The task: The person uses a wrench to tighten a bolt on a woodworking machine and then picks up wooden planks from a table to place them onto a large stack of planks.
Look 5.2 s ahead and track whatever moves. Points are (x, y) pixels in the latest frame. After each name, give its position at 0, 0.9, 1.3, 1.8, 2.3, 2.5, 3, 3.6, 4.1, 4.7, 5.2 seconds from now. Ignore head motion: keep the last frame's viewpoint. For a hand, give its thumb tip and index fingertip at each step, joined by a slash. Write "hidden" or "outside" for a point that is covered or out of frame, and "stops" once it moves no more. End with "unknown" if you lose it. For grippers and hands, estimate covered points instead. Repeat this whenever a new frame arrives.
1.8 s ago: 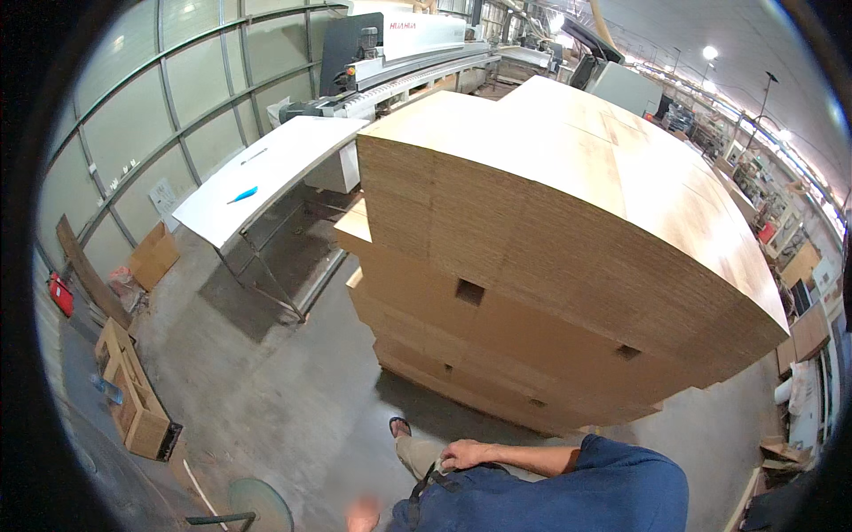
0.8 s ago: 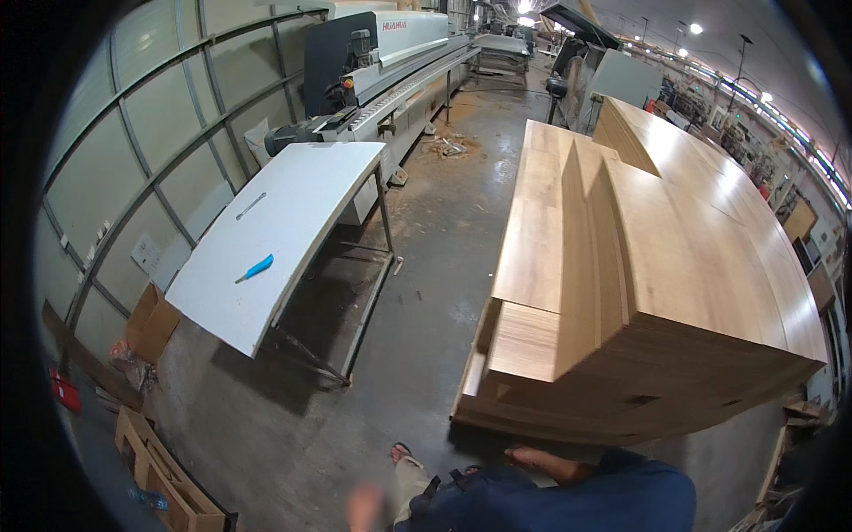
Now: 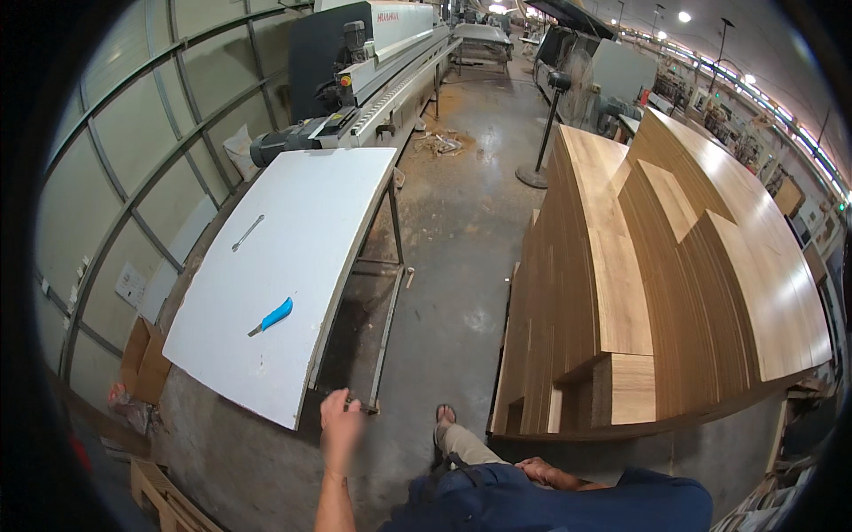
silver combination wrench: (248, 233) (248, 233) (248, 233) (248, 233) (248, 233) (248, 233) (248, 233) (252, 233) (267, 249) (383, 316) (388, 357)
left hand: (356, 406)/(345, 393) (310, 338)/(292, 329) (311, 341)/(292, 331) (314, 340)/(293, 330) (294, 332)/(267, 329) (293, 327)/(268, 322) (253, 335)/(236, 338) (249, 255)/(241, 247) (267, 268)/(266, 268) (369, 355)/(371, 353) (365, 403)/(367, 407)
right hand: (512, 466)/(513, 472) (475, 419)/(472, 424) (478, 416)/(475, 421) (485, 406)/(481, 411) (494, 401)/(491, 407) (497, 399)/(493, 405) (506, 352)/(504, 358) (325, 274)/(325, 257) (323, 275)/(322, 256) (391, 300)/(393, 308) (405, 338)/(404, 344)

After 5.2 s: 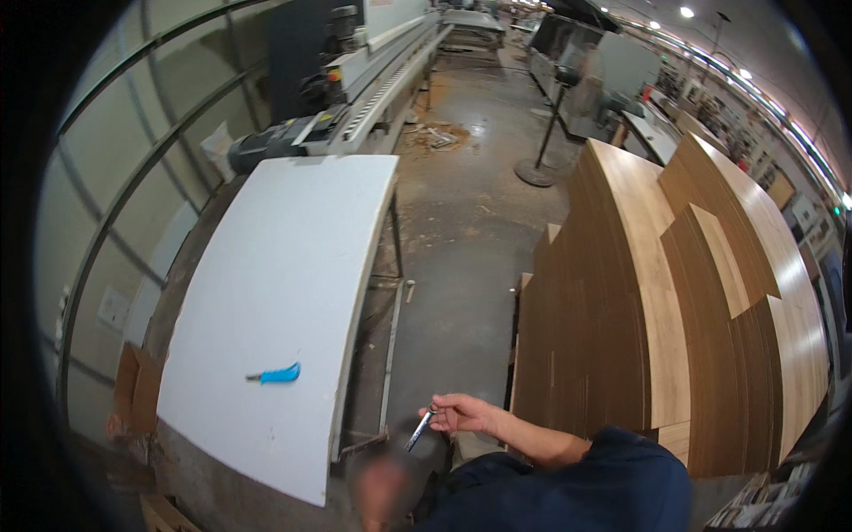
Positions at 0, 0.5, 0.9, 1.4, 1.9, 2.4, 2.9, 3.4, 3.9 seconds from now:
silver combination wrench: (419, 428) outside outside (150, 511) (115, 439) (92, 363) (106, 276) (136, 229) (169, 159)
left hand: (397, 471)/(398, 474) outside outside outside (146, 470)/(150, 470) (111, 388)/(113, 389) (117, 307)/(119, 310) (140, 256)/(142, 260) (175, 183)/(177, 187)
right hand: (434, 401)/(434, 408) (293, 519)/outside outside (157, 469)/(162, 481) (128, 411)/(130, 420) (116, 351)/(115, 360) (137, 267)/(132, 273) (165, 232)/(164, 235) (212, 218)/(208, 219)

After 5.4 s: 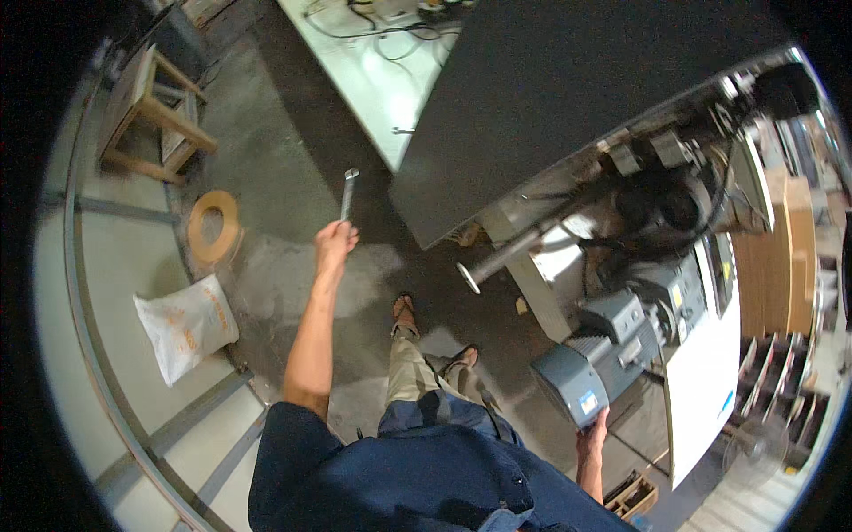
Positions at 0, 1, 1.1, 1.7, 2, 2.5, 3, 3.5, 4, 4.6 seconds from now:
silver combination wrench: (346, 203) (401, 156) (401, 156) hidden hidden hidden hidden hidden hidden hidden
left hand: (347, 223)/(353, 225) (363, 256)/(364, 259) (358, 270)/(358, 272) (422, 360)/(422, 360) (458, 396)/(454, 400) (556, 419)/(552, 422) (671, 465)/(676, 459) (688, 457)/(696, 446) (703, 442)/(709, 432) (705, 431)/(706, 426)
right hand: (607, 408)/(591, 404) (609, 405)/(593, 408) (609, 405)/(591, 408) (525, 456)/(518, 457) (535, 478)/(530, 473) (543, 514)/(538, 511) (554, 530)/(551, 527) (605, 527)/(602, 525) (653, 495)/(649, 495) (686, 449)/(683, 450)

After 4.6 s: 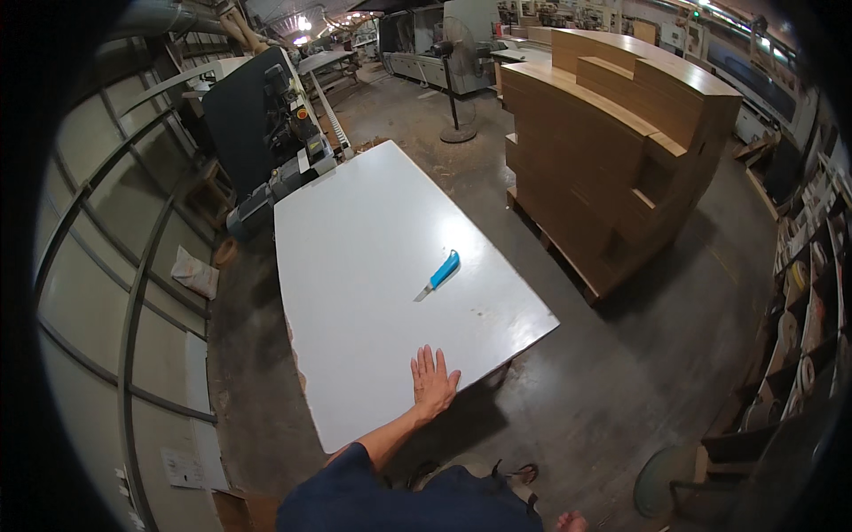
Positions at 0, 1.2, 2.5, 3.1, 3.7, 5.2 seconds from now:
left hand: (459, 371)/(442, 349) (481, 316)/(464, 320) (738, 195)/(734, 198) (699, 178)/(699, 183) (680, 119)/(679, 123) (624, 73)/(625, 75)
right hand: (575, 503)/(569, 505) (697, 353)/(692, 357) (764, 257)/(762, 261) (747, 183)/(746, 185) (723, 159)/(723, 160) (659, 83)/(660, 83)

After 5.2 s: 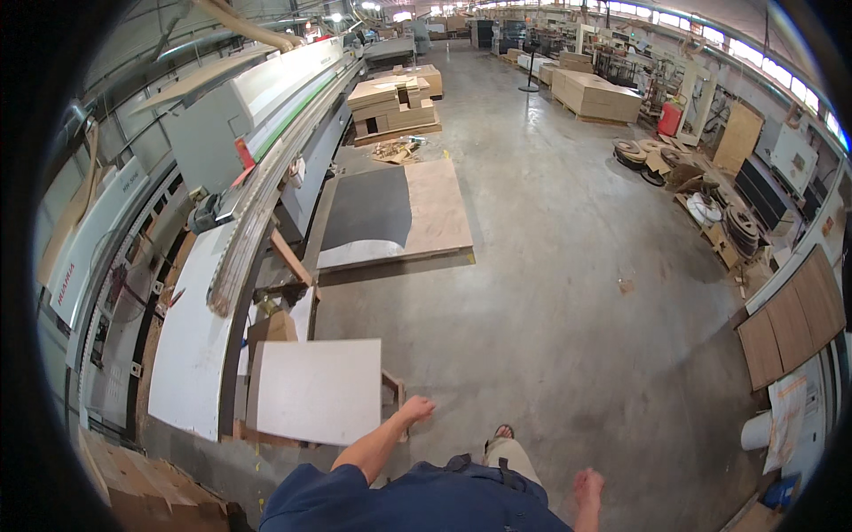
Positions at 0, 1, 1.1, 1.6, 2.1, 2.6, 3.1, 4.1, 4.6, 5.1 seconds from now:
left hand: (433, 405)/(429, 413) (489, 172)/(490, 178) (483, 173)/(482, 179) (471, 177)/(474, 183) (479, 105)/(479, 109) (468, 108)/(469, 111) (456, 92)/(456, 93) (447, 78)/(448, 79) (453, 60)/(452, 62) (444, 65)/(445, 67)

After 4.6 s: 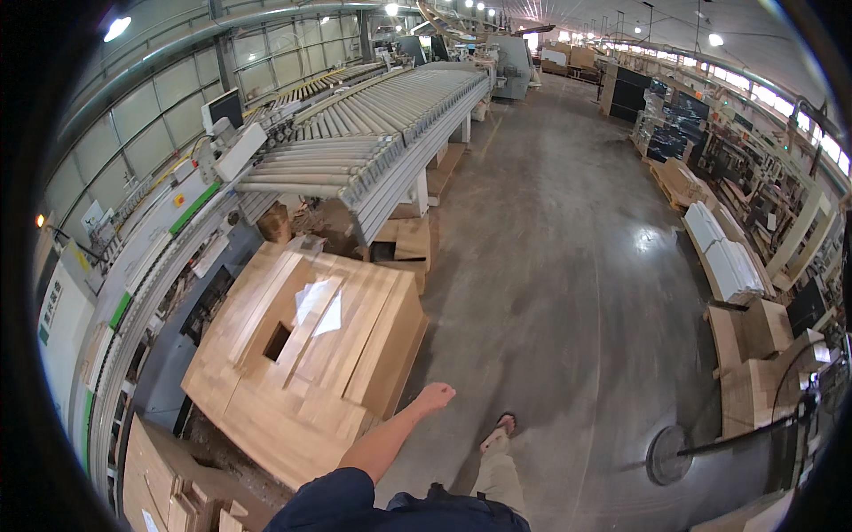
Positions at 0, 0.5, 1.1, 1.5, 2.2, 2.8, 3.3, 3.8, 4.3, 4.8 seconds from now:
left hand: (453, 395)/(446, 404) (441, 335)/(441, 343) (524, 182)/(523, 186) (519, 170)/(520, 174) (542, 122)/(542, 125) (533, 114)/(532, 117) (546, 99)/(546, 99) (553, 95)/(551, 96) (545, 87)/(545, 89) (545, 77)/(545, 78)
right hand: (548, 527)/outside (586, 296)/(584, 303) (593, 253)/(591, 255) (591, 180)/(592, 184) (585, 153)/(584, 155) (580, 113)/(581, 115) (581, 117)/(581, 118) (580, 104)/(581, 104) (576, 94)/(576, 95) (573, 87)/(573, 88)

